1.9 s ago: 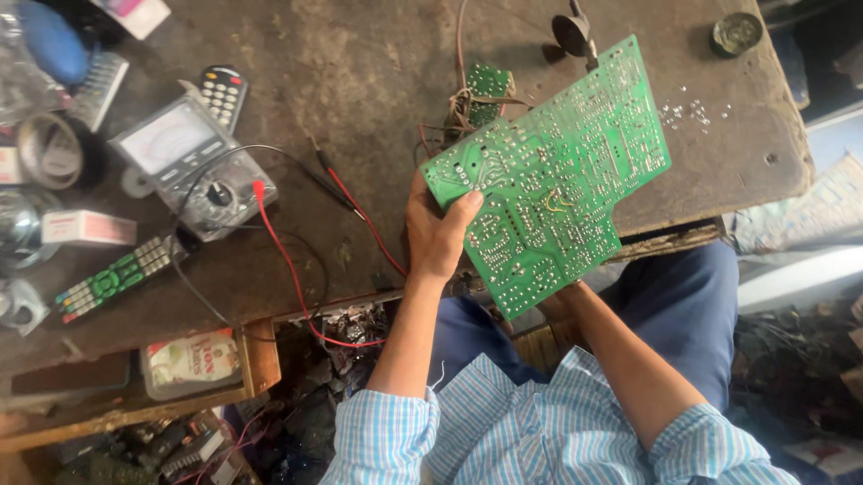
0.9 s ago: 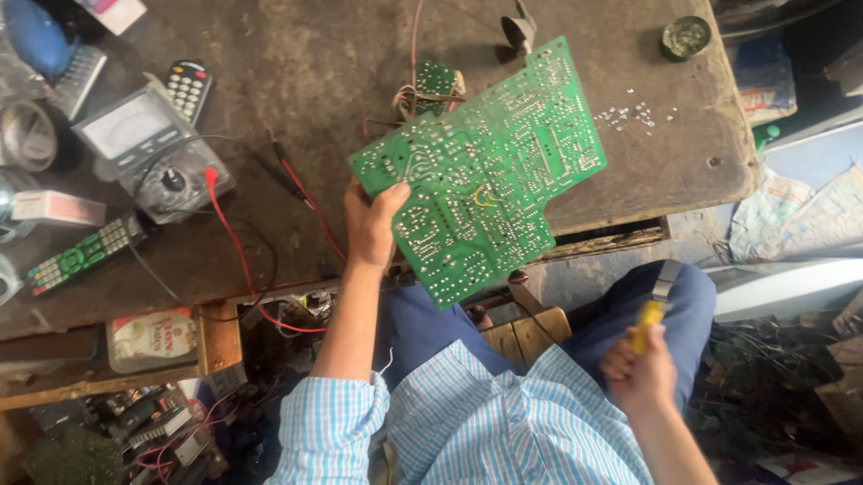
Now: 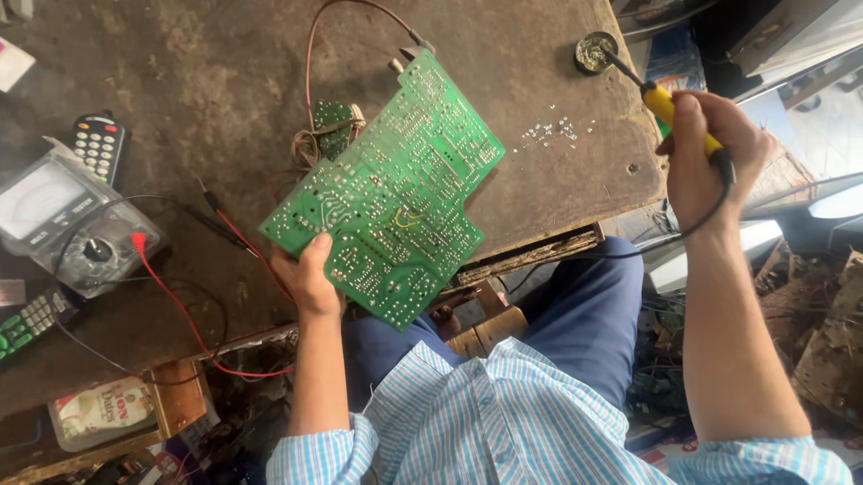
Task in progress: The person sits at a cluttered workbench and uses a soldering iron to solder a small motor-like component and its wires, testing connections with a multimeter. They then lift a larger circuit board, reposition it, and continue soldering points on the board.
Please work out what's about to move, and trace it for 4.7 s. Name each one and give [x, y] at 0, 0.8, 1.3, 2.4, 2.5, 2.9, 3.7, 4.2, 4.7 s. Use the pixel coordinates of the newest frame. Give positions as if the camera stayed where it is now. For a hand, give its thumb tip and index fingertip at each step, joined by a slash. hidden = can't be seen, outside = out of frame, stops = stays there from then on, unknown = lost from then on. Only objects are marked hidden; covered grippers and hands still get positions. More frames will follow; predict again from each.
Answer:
yellow-handled soldering iron: [661, 104] [699, 138] [687, 140] [684, 139] [684, 140] [700, 132] [690, 91] [654, 153] [494, 216]
left hand: [320, 240]/[307, 210] [323, 233]/[310, 201] [323, 233]/[310, 201] [322, 233]/[309, 201] [322, 233]/[309, 201] [322, 234]/[309, 201] [323, 233]/[310, 200] [333, 232]/[313, 206] [334, 224]/[318, 196]
right hand: [690, 104]/[676, 102] [722, 135]/[723, 136] [711, 138]/[706, 141] [708, 137]/[704, 139] [708, 136]/[704, 140] [737, 122]/[726, 129] [733, 86]/[714, 85] [694, 161]/[663, 169] [534, 214]/[513, 220]

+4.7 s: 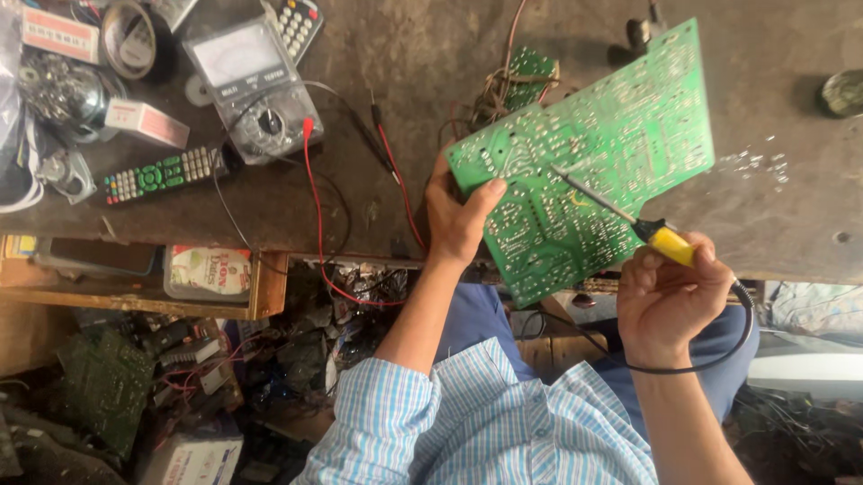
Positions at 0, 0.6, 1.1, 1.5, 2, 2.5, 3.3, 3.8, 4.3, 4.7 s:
yellow-handled soldering iron: [661, 238] [649, 259] [636, 262] [620, 250] [608, 260] [590, 270] [637, 260] [623, 263] stops
left hand: [496, 182]/[486, 148] [492, 187]/[483, 157] [492, 187]/[483, 153] [492, 188]/[484, 152] [492, 187]/[483, 151] [487, 184]/[477, 144] [480, 165]/[492, 141] stops
right hand: [715, 252]/[684, 250] [693, 280]/[670, 268] [684, 281]/[667, 270] [669, 268]/[654, 254] [649, 283]/[642, 272] [624, 294]/[619, 282] [679, 289]/[674, 276] [665, 287]/[659, 276] [666, 290]/[662, 276] [661, 300]/[666, 289]

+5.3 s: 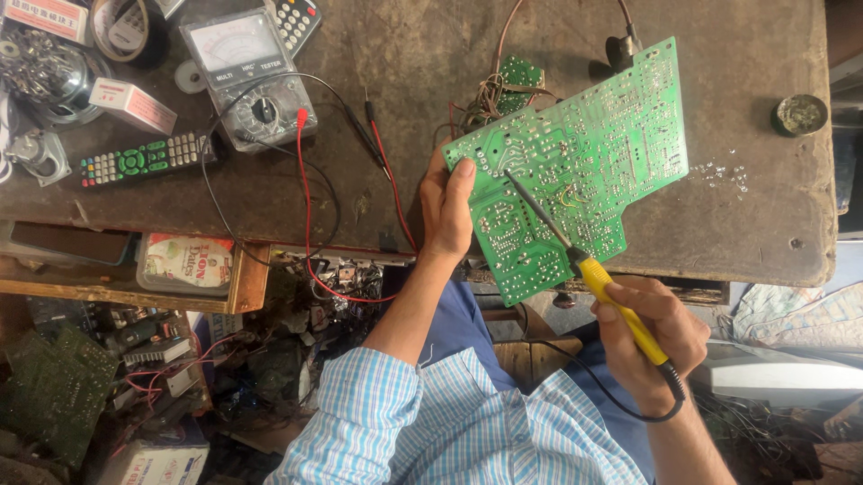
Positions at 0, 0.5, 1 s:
yellow-handled soldering iron: [589, 269] [607, 263] [604, 259]
right hand: [608, 294]/[619, 290] [638, 294]/[643, 286] [644, 285]/[640, 273]

